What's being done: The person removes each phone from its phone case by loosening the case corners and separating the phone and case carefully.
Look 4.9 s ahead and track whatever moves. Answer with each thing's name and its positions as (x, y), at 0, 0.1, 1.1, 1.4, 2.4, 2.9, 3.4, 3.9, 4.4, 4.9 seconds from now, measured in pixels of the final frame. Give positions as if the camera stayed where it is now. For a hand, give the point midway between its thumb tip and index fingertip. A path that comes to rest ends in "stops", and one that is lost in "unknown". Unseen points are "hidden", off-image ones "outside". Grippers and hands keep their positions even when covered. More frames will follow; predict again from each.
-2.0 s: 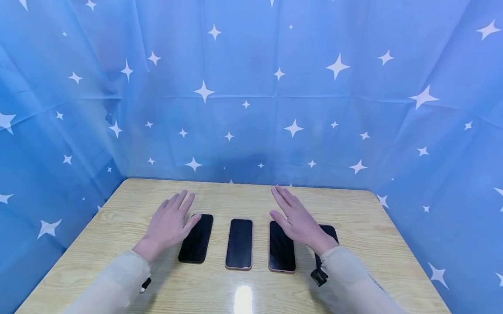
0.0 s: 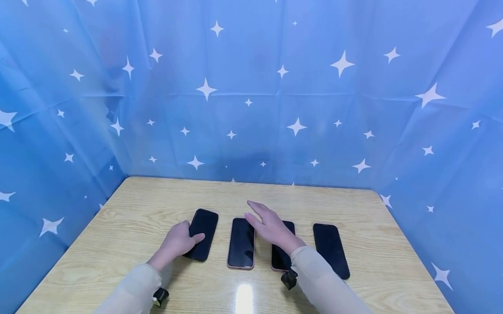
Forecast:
black smartphone: (202, 235) (203, 233) (233, 221) (239, 221) (241, 220) (245, 220) (236, 212) (230, 203) (228, 209) (229, 204)
black phone case: (201, 235) (203, 234) (232, 221) (238, 222) (241, 221) (244, 221) (236, 213) (229, 204) (227, 210) (228, 205)
left hand: (202, 234) (201, 233) (230, 224) (238, 225) (241, 224) (242, 224) (235, 217) (229, 209) (223, 197) (222, 193)
right hand: (253, 208) (253, 208) (255, 202) (258, 204) (262, 199) (263, 202) (256, 199) (247, 225) (246, 230) (252, 218)

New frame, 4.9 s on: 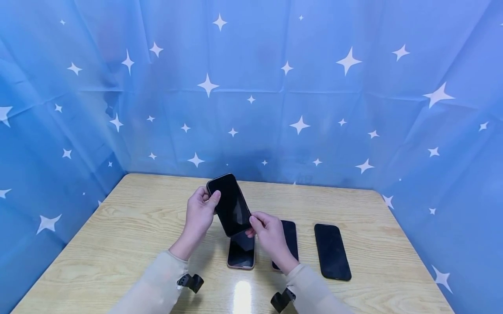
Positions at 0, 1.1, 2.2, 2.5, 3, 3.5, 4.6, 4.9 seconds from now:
black smartphone: (230, 204) (231, 206) (229, 212) (229, 213) (232, 211) (230, 213) (240, 206) (239, 204)
black phone case: (229, 205) (230, 207) (228, 212) (228, 213) (221, 219) (216, 223) (203, 223) (199, 225)
left hand: (224, 193) (225, 192) (226, 196) (227, 198) (225, 199) (222, 201) (200, 208) (197, 209)
right hand: (254, 219) (253, 222) (246, 238) (246, 238) (249, 235) (249, 235) (256, 228) (256, 223)

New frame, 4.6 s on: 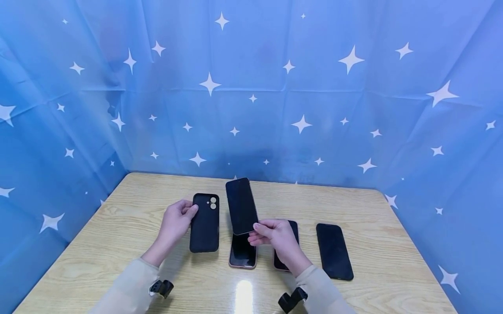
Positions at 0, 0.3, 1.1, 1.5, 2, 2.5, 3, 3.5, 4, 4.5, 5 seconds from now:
black smartphone: (242, 206) (240, 203) (241, 195) (240, 195) (237, 196) (234, 193) stops
black phone case: (205, 222) (200, 225) (193, 229) (193, 229) (194, 228) (193, 227) (192, 227) (195, 229) (200, 237) (203, 239) (206, 240)
left hand: (202, 207) (199, 208) (193, 211) (194, 213) (194, 214) (195, 214) (194, 215) (196, 215) (201, 219) (204, 222) (204, 225)
right hand: (258, 227) (258, 223) (254, 210) (251, 207) (248, 206) (246, 203) (245, 204) (246, 201) (246, 205) (253, 212) (258, 215)

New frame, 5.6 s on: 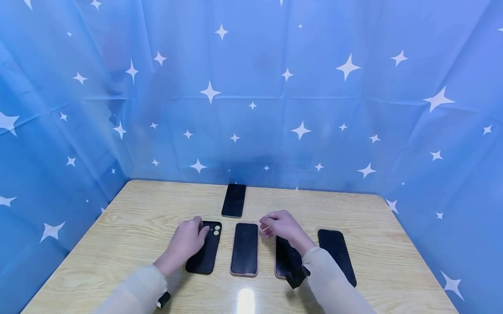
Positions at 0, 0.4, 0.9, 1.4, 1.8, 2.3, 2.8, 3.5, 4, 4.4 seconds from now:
black smartphone: (244, 249) (244, 249) (244, 249) (247, 247) (247, 247) (251, 244) (254, 235) (257, 233) stops
pink phone case: (244, 249) (244, 249) (244, 249) (247, 248) (247, 248) (251, 244) (254, 236) (257, 234) stops
left hand: (211, 230) (231, 234) (247, 242) (251, 249) (252, 252) (249, 244) (251, 238) (254, 238) stops
right hand: (268, 222) (272, 225) (275, 226) (277, 226) (278, 225) (280, 222) (276, 213) (275, 212) (277, 212) (278, 214)

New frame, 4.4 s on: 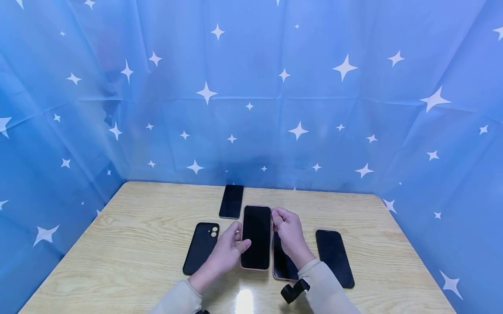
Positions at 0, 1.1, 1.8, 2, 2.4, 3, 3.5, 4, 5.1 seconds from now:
black smartphone: (256, 237) (243, 218) (245, 217) (246, 217) (246, 219) (245, 220) (247, 222) stops
pink phone case: (256, 238) (243, 219) (245, 218) (246, 218) (246, 220) (245, 221) (246, 223) (245, 223) (235, 224)
left hand: (254, 241) (242, 223) (243, 221) (245, 222) (245, 223) (244, 225) stops
right hand: (276, 215) (260, 239) (263, 234) (266, 234) (265, 235) (265, 237) (268, 237) (266, 237) (264, 241)

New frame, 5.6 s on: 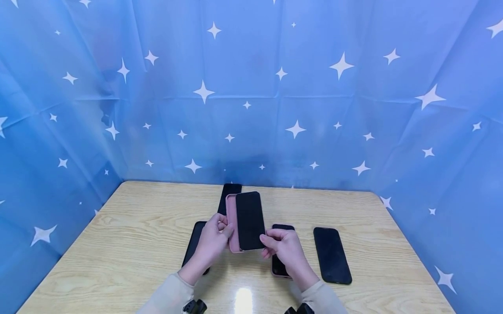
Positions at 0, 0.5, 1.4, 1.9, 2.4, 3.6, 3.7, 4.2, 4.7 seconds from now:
black smartphone: (250, 221) (258, 216) (263, 206) (261, 207) (261, 206) (259, 201) stops
pink phone case: (233, 223) (235, 225) (234, 231) (235, 235) (236, 235) (236, 237) (236, 237) (236, 238) (238, 245)
left hand: (238, 226) (233, 226) (231, 233) (232, 236) (233, 236) (233, 237) (233, 237) (234, 238) (236, 245)
right hand: (266, 237) (274, 231) (277, 217) (275, 216) (274, 215) (272, 213) (273, 213) (278, 213) (280, 207)

